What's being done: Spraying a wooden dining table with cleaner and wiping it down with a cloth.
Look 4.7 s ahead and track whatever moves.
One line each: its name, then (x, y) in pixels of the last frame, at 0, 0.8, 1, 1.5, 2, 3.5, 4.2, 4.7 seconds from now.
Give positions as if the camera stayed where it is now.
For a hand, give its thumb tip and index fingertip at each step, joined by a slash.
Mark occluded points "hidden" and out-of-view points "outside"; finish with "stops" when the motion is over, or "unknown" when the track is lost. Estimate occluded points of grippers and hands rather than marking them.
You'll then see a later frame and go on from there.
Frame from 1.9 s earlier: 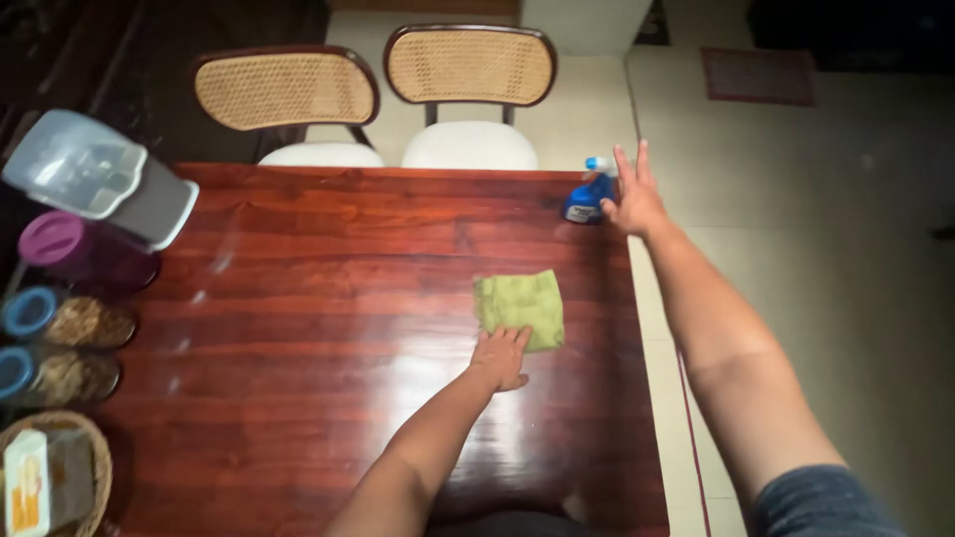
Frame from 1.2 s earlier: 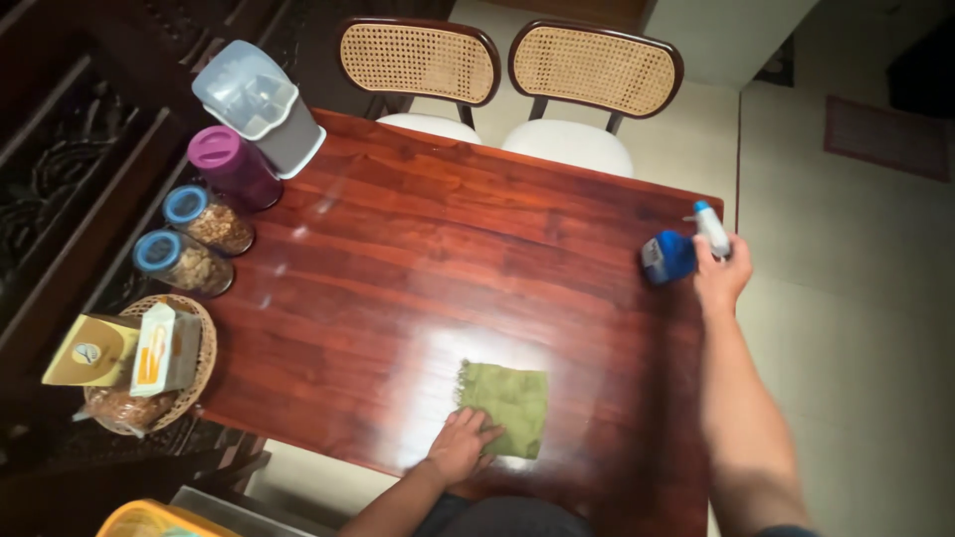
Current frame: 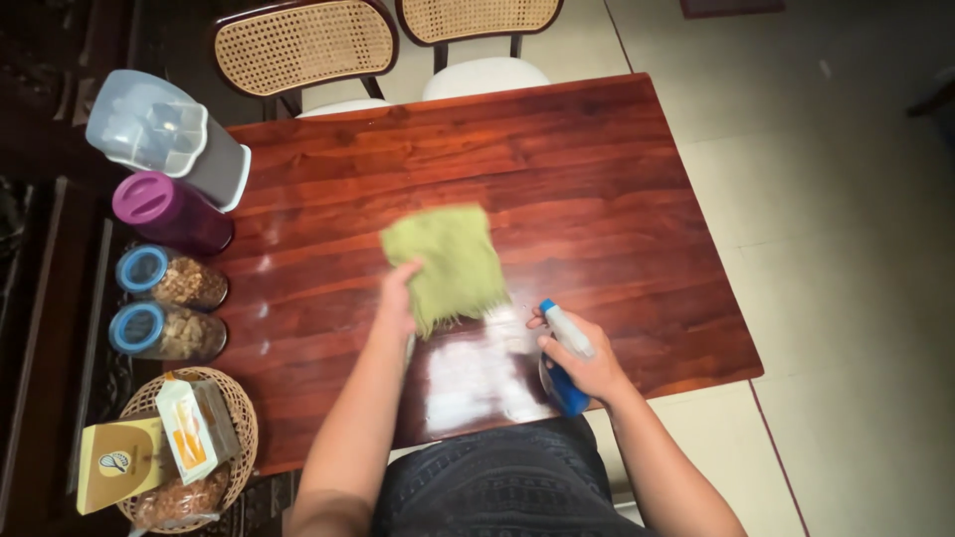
green cleaning cloth: (446, 265) (426, 246) (431, 246) (434, 249) (437, 258) (342, 351) (270, 368) (317, 339)
blue spray bottle: (564, 362) (558, 371) (562, 373) (563, 384) (567, 356) (495, 284) (480, 358) (663, 426)
left hand: (422, 260)/(437, 254) (390, 242)/(419, 222) (387, 241)/(416, 223) (384, 241)/(413, 223) (387, 250)/(418, 233) (291, 366)/(309, 335) (208, 408)/(229, 357) (260, 364)/(280, 327)
right hand: (542, 340)/(536, 316) (518, 336)/(526, 339) (521, 340)/(531, 344) (514, 358)/(519, 357) (531, 314)/(536, 320) (458, 239)/(457, 231) (428, 357)/(429, 350) (625, 386)/(625, 375)

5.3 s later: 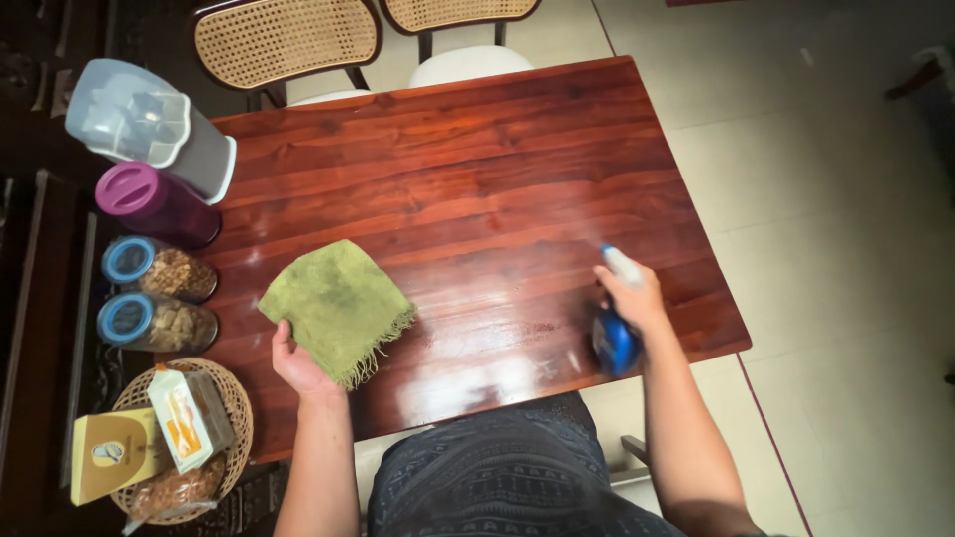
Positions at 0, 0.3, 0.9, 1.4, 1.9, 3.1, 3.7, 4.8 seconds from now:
green cleaning cloth: (337, 309) (322, 328) (298, 357) (381, 351) (662, 300) (318, 370) (557, 243) (418, 334)
blue spray bottle: (616, 313) (574, 315) (579, 331) (659, 321) (783, 293) (621, 290) (691, 298) (764, 253)
left hand: (282, 324)/(299, 295) (275, 326)/(295, 304) (332, 368)/(311, 346) (420, 350)/(382, 320) (704, 326)/(693, 281) (350, 339)/(303, 335) (601, 258)/(577, 223) (454, 303)/(407, 297)
right hand: (597, 270)/(599, 267) (551, 277)/(552, 276) (560, 301)/(563, 297) (635, 294)/(634, 289) (750, 272)/(749, 269) (588, 275)/(588, 270) (659, 277)/(658, 275) (731, 237)/(727, 231)

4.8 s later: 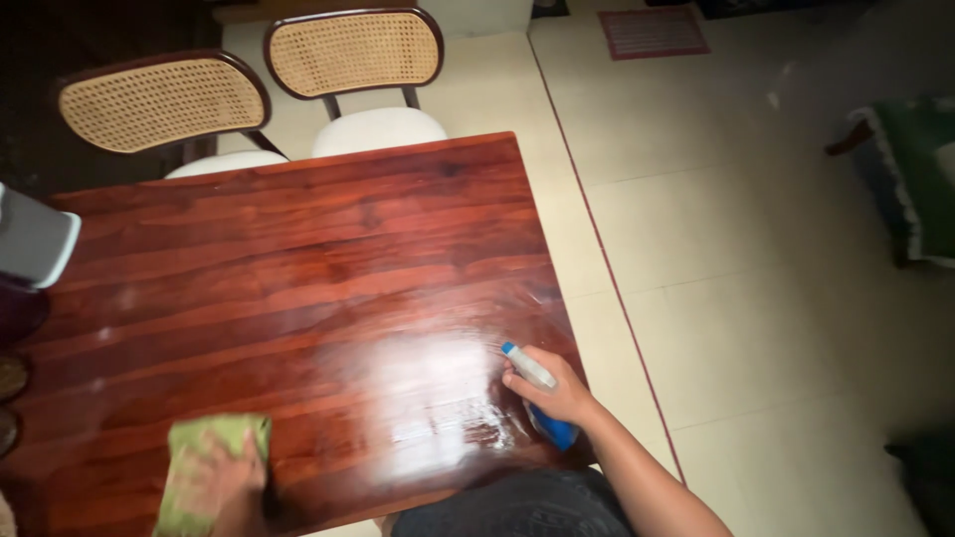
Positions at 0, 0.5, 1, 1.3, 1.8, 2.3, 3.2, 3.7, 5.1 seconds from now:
green cleaning cloth: (213, 470) (516, 409) (392, 365) (507, 410) (414, 364) (516, 320) (473, 293) (399, 401) (114, 404)
blue spray bottle: (542, 400) (548, 390) (548, 388) (542, 388) (551, 377) (556, 355) (555, 362) (491, 385) (336, 464)
left hand: (263, 428)/(211, 422) (548, 468)/(555, 433) (435, 380)/(418, 341) (529, 459)/(535, 427) (449, 392)/(440, 350) (529, 384)/(542, 335) (508, 316)/(492, 281) (433, 437)/(423, 392) (173, 402)/(143, 377)
right hand: (508, 381)/(509, 371) (514, 372)/(514, 362) (516, 366)/(520, 359) (508, 371)/(507, 357) (517, 356)/(519, 345) (523, 336)/(523, 329) (521, 341)/(523, 335) (459, 366)/(461, 359) (298, 441)/(309, 434)

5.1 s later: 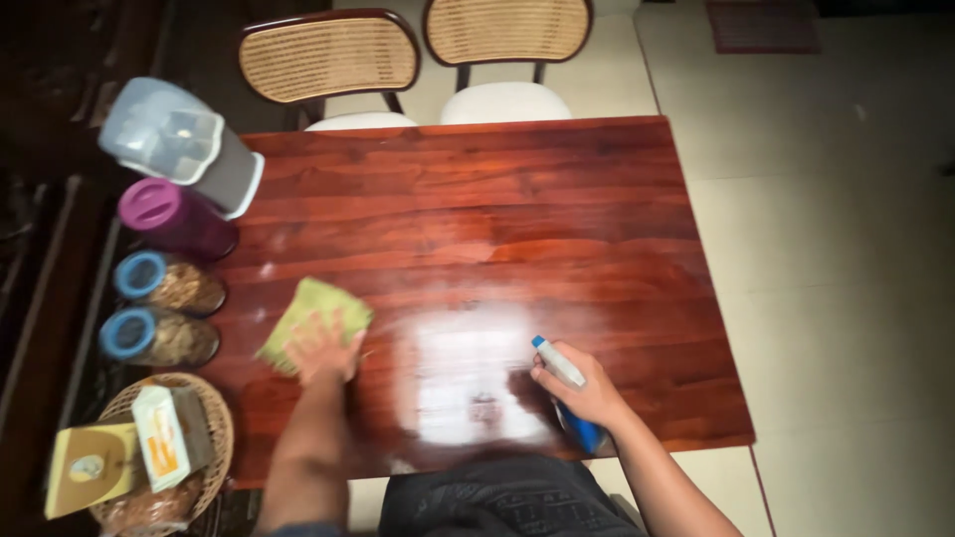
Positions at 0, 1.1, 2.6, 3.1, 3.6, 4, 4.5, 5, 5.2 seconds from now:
green cleaning cloth: (315, 327) (286, 409) (258, 320) (432, 321) (311, 361) (451, 272) (410, 358) (402, 350) (535, 366)
blue spray bottle: (570, 398) (444, 395) (466, 406) (566, 420) (545, 408) (583, 418) (632, 401) (625, 417) (644, 415)
left hand: (362, 333)/(335, 307) (319, 443)/(304, 407) (304, 323)/(275, 304) (461, 352)/(449, 318) (356, 358)/(309, 341) (503, 302)/(481, 305) (448, 396)/(419, 362) (465, 359)/(424, 318) (579, 424)/(566, 359)
right hand: (535, 373)/(540, 369) (405, 383)/(410, 374) (429, 396)/(433, 386) (539, 367)/(544, 371) (507, 385)/(509, 381) (541, 402)/(541, 393) (585, 391)/(585, 383) (584, 406)/(580, 395) (603, 397)/(603, 390)

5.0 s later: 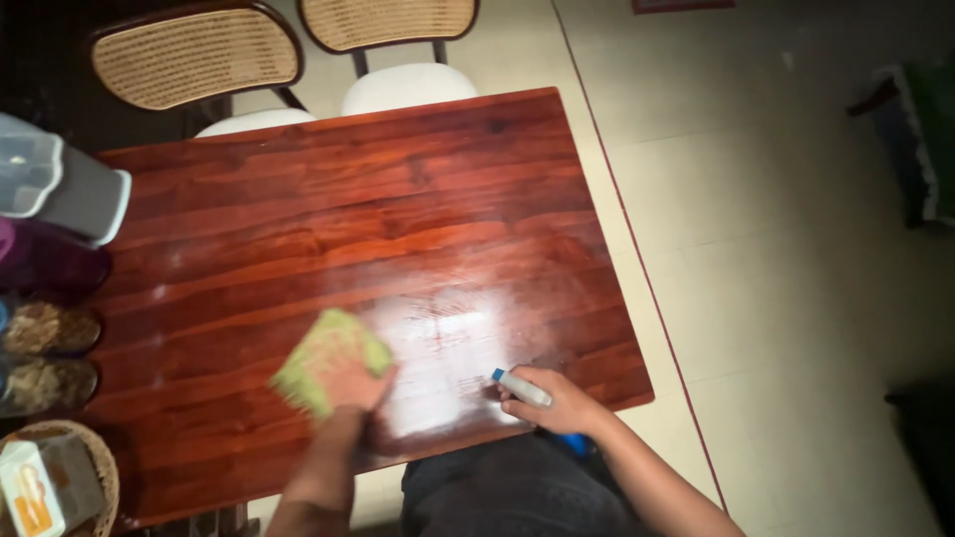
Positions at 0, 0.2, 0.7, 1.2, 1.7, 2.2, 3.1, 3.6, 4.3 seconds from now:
green cleaning cloth: (331, 362) (469, 364) (472, 396) (654, 362) (635, 343) (681, 289) (643, 210) (634, 241) (637, 200)
blue spray bottle: (546, 413) (564, 409) (711, 404) (860, 389) (869, 351) (837, 279) (799, 160) (771, 103) (740, 41)
left hand: (399, 364)/(353, 326) (516, 417)/(501, 352) (496, 436)/(501, 389) (698, 398)/(687, 349) (677, 358)/(656, 318) (721, 302)/(703, 277) (675, 216)/(654, 187) (679, 233)/(642, 218) (669, 190)/(636, 176)
right hand: (506, 407)/(503, 396) (524, 396)/(525, 389) (667, 385)/(664, 376) (811, 375)/(802, 367) (820, 334)/(815, 332) (789, 275)/(786, 274) (754, 159)/(747, 160) (736, 117)/(727, 118) (713, 62)/(703, 66)

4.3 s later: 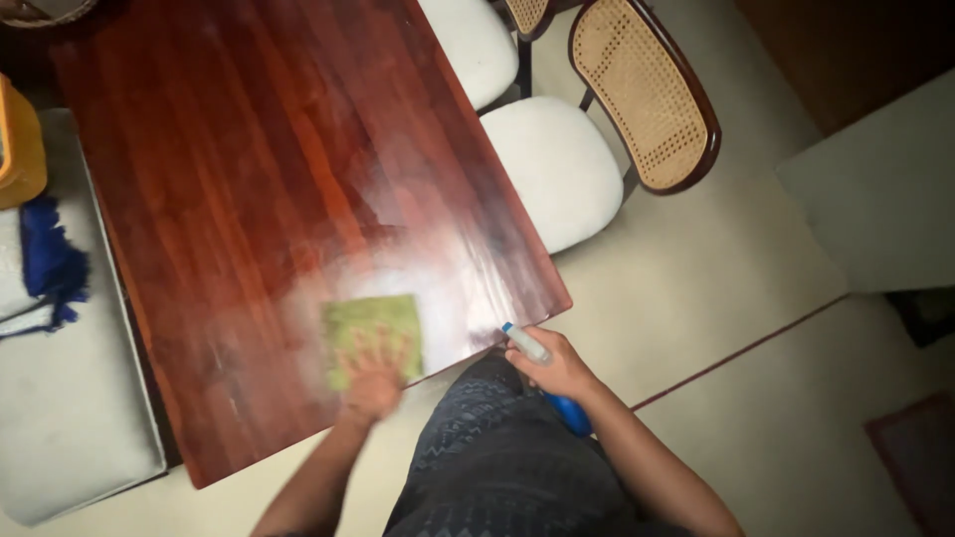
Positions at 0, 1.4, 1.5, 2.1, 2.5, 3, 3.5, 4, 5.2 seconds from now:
green cleaning cloth: (373, 340) (502, 243) (472, 251) (522, 239) (424, 222) (464, 208) (369, 205) (364, 100) (418, 33)
blue spray bottle: (551, 382) (656, 226) (658, 216) (625, 136) (607, 112) (558, 89) (536, 61) (514, 35) (516, 1)
left hand: (402, 378)/(405, 334) (532, 259)/(528, 230) (505, 259)/(486, 229) (566, 244)/(536, 215) (450, 218)/(424, 200) (516, 218)/(479, 189) (419, 208)/(382, 186) (393, 116)/(377, 110) (467, 58)/(446, 21)
right hand: (509, 355)/(511, 349) (612, 227)/(610, 226) (615, 221)/(613, 221) (585, 148)/(581, 149) (566, 121)/(563, 123) (511, 93)/(521, 93) (496, 64)/(495, 67) (477, 39)/(476, 39) outside

